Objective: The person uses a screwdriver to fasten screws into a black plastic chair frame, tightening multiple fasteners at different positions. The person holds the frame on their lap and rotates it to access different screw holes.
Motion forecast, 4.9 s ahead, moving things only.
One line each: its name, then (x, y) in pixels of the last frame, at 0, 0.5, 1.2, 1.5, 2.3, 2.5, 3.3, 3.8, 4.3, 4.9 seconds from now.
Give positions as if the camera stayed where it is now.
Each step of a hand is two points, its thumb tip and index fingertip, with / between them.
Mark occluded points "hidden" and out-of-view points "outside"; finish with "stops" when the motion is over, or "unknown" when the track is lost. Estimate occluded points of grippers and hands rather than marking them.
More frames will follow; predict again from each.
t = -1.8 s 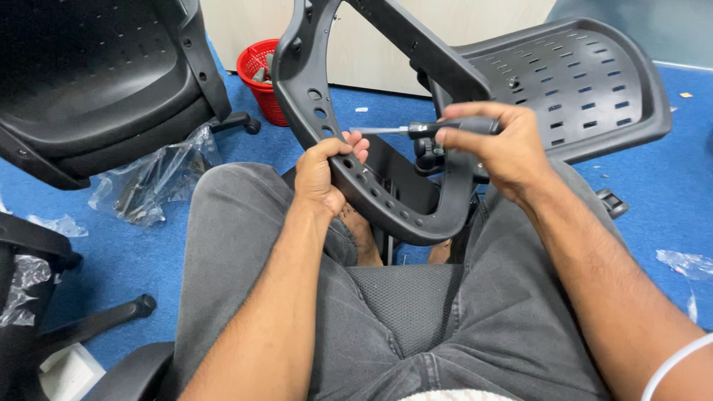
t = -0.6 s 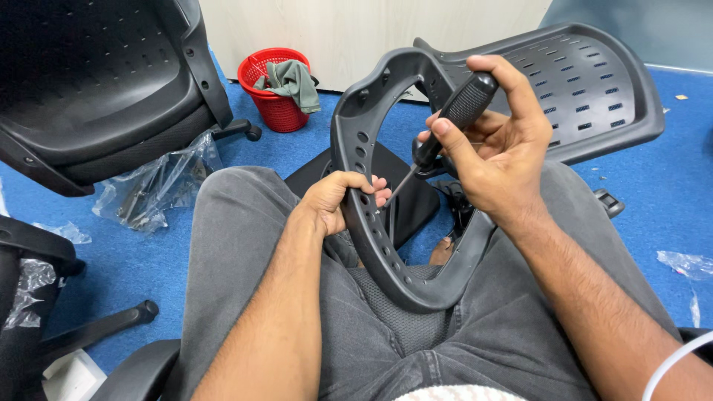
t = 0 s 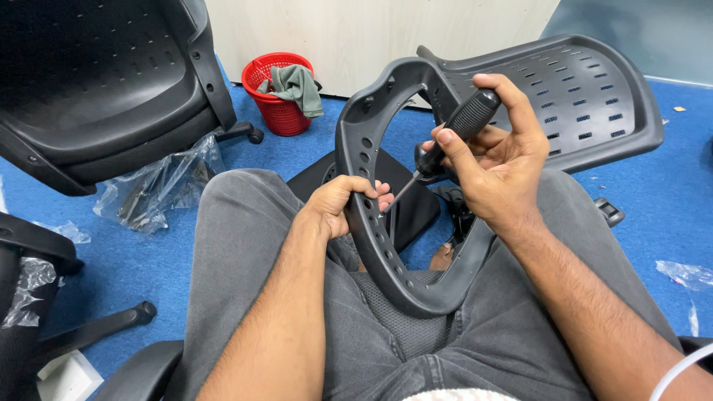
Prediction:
right hand: (443, 132)/(476, 78) (438, 129)/(480, 81) (455, 113)/(481, 80) (456, 114)/(457, 78) (471, 102)/(468, 83) (442, 95)/(461, 87) (444, 111)/(445, 85) (441, 105)/(439, 86) (449, 100)/(448, 89) (456, 127)/(474, 135)

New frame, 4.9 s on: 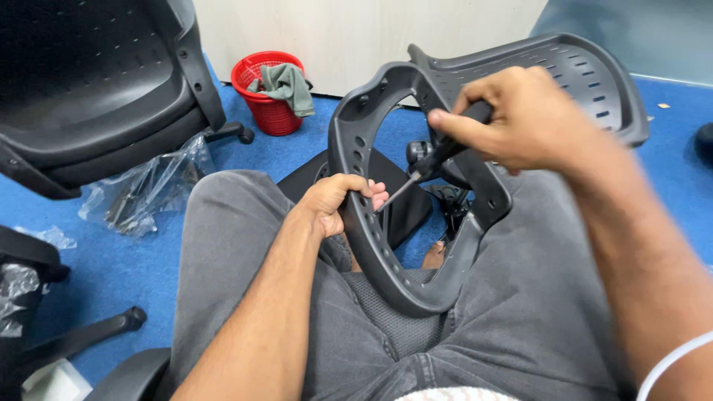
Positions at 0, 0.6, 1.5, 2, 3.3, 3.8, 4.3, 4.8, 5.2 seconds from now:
black plastic chair armrest frame: (364, 224) (365, 220) (366, 225) (363, 229) (366, 226) (360, 219) (352, 212) (349, 219) (348, 221)
black-handled screwdriver: (437, 156) (444, 156) (424, 174) (426, 183) (460, 214) (468, 176) (512, 126) (489, 144) (489, 145)
small metal screw: (374, 213) (376, 208) (370, 220) (366, 229) (380, 213) hidden hidden hidden hidden
left hand: (369, 190)/(375, 184) (367, 188)/(370, 181) (368, 190)/(373, 181) (367, 192)/(372, 184) (367, 186)/(372, 177) (363, 175)/(368, 174) (352, 173)/(355, 172) (349, 177)/(352, 176) (347, 178)/(350, 177)
right hand: (448, 124)/(466, 132) (459, 118)/(482, 142) (453, 186)/(428, 163) (455, 189)/(428, 162) (476, 206)/(487, 242) (459, 198)/(456, 196) (487, 144)/(494, 146) (480, 167)/(500, 164) (484, 168)/(501, 161)

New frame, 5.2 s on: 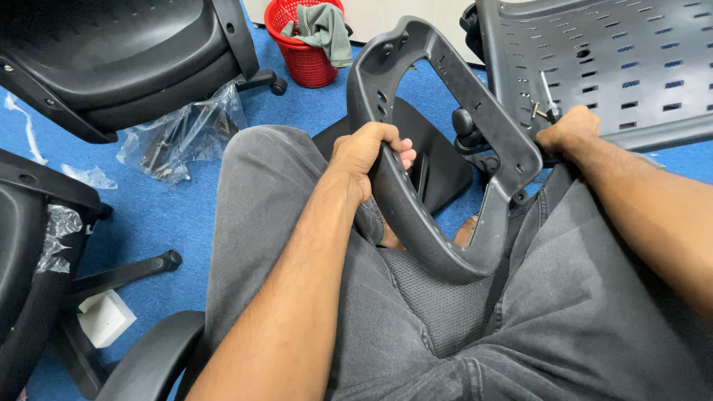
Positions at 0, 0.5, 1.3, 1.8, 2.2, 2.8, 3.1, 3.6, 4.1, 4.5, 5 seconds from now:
black plastic chair armrest frame: (392, 192) (394, 195) (386, 187) (381, 187) (376, 184) (397, 225) stops
black-handled screwdriver: (555, 114) (582, 56) (452, 165) (423, 209) (421, 215) (458, 159) (491, 108) (465, 79) (457, 75) (468, 78) (464, 80)
small metal screw: hidden hidden hidden (394, 189) (392, 194) (413, 229) stops
left hand: (397, 142)/(399, 140) (403, 136)/(393, 142) (396, 142)/(388, 119) (396, 124)/(418, 106) (400, 119)/(413, 109) (401, 151)/(416, 115) (410, 146)/(420, 127) (406, 148)/(415, 127) stops
right hand: (544, 141)/(566, 134) (540, 79)/(546, 89) (433, 179)/(430, 189) (391, 249)/(394, 255) (392, 258)/(394, 266) (418, 199)/(416, 208) (442, 122)/(430, 131) (422, 102)/(419, 111) (414, 105)/(419, 118) (418, 105)/(424, 121) (420, 103)/(419, 121)

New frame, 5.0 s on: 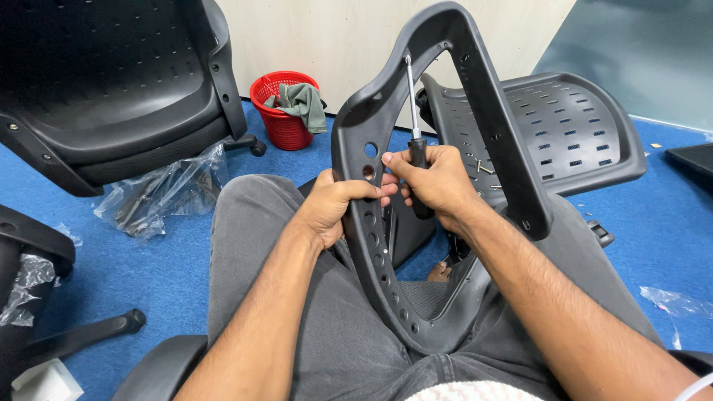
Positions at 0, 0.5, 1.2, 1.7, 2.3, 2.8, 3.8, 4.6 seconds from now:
black-handled screwdriver: (417, 140) (420, 146) (485, 155) (460, 125) (458, 123) (448, 114) (450, 117) (452, 124)
right hand: (387, 156)/(387, 170) (398, 153)/(397, 170) (501, 129)/(519, 123) (487, 105)/(518, 70) (483, 109)/(510, 72) (477, 115)/(482, 71) (473, 72)/(500, 57) (477, 100)/(491, 89)

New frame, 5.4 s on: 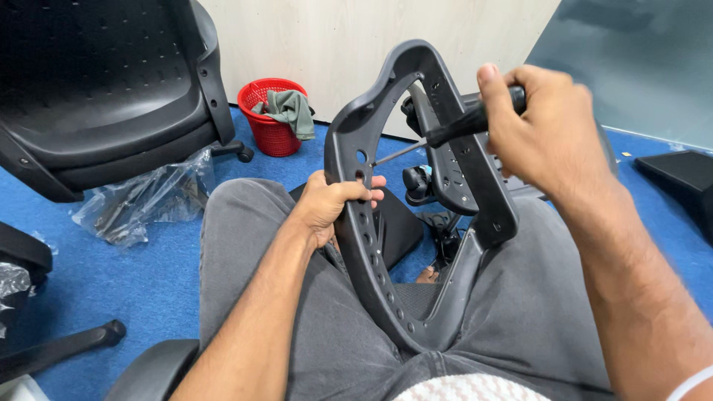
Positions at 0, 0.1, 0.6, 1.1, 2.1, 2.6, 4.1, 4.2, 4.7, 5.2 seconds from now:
black-handled screwdriver: (444, 134) (445, 132) (432, 123) (435, 128) (430, 126) (430, 127) (472, 137) (466, 140) (445, 143) (437, 144)
small dark screw: (372, 165) (371, 164) (370, 164) (370, 165) (369, 165) (369, 166) (385, 149) (381, 154) (364, 160) (363, 160)
left hand: (365, 192)/(372, 178) (365, 192)/(373, 181) (366, 189)/(372, 177) (366, 189)/(371, 176) (367, 189)/(372, 179) (367, 189)/(371, 178) (363, 179)/(370, 170) (361, 180)/(368, 170) (354, 185)/(360, 173) (354, 185)/(359, 171)
right hand: (485, 85)/(497, 99) (470, 92)/(484, 87) (453, 108)/(478, 72) (457, 96)/(460, 64) (444, 114)/(467, 80) (442, 106)/(465, 71) (502, 111)/(503, 114) (495, 111)/(498, 115) (473, 114)/(474, 119) (456, 150)/(451, 131)

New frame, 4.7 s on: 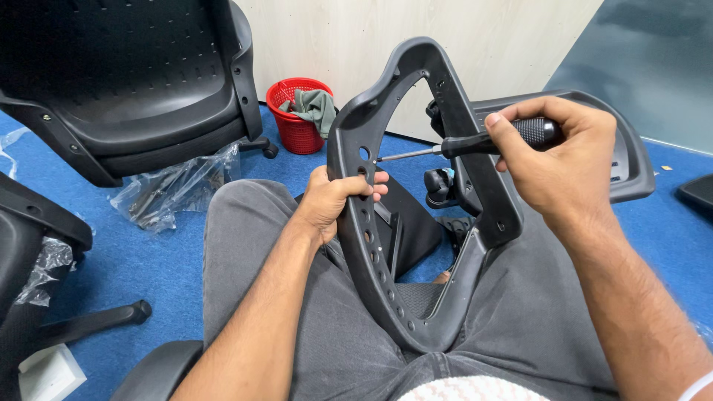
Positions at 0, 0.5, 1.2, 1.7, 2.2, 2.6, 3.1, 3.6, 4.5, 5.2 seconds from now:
black plastic chair armrest frame: (368, 246) (369, 242) (376, 234) (364, 261) (402, 319) (364, 333) (353, 329) (360, 308) (383, 299) (384, 303)
black-handled screwdriver: (463, 146) (455, 146) (463, 146) (466, 179) (458, 234) (404, 250) (365, 241) (383, 201) (446, 200) (435, 211)
small metal screw: (380, 248) (380, 245) (388, 234) (403, 264) (429, 317) (400, 319) (385, 315) (390, 306) (411, 307) (411, 305)
small dark screw: (379, 159) (376, 159) (379, 134) (356, 174) (345, 245) (302, 290) (283, 297) (307, 249) (357, 229) (357, 234)
left hand: (368, 183)/(375, 171) (368, 183)/(375, 170) (373, 168)/(371, 142) (346, 203)/(357, 157) (324, 282)/(337, 199) (138, 182)/(240, 245) (222, 245)/(227, 229) (255, 164)/(262, 166) (332, 152)/(328, 131) (328, 159)/(325, 128)
right hand: (494, 118)/(495, 123) (474, 154)/(469, 133) (491, 180)/(467, 139) (546, 214)/(480, 180) (555, 273)/(469, 233) (515, 263)/(418, 252) (458, 229)/(372, 240) (469, 193)/(395, 194) (469, 206)/(446, 189) (511, 225)/(452, 190)

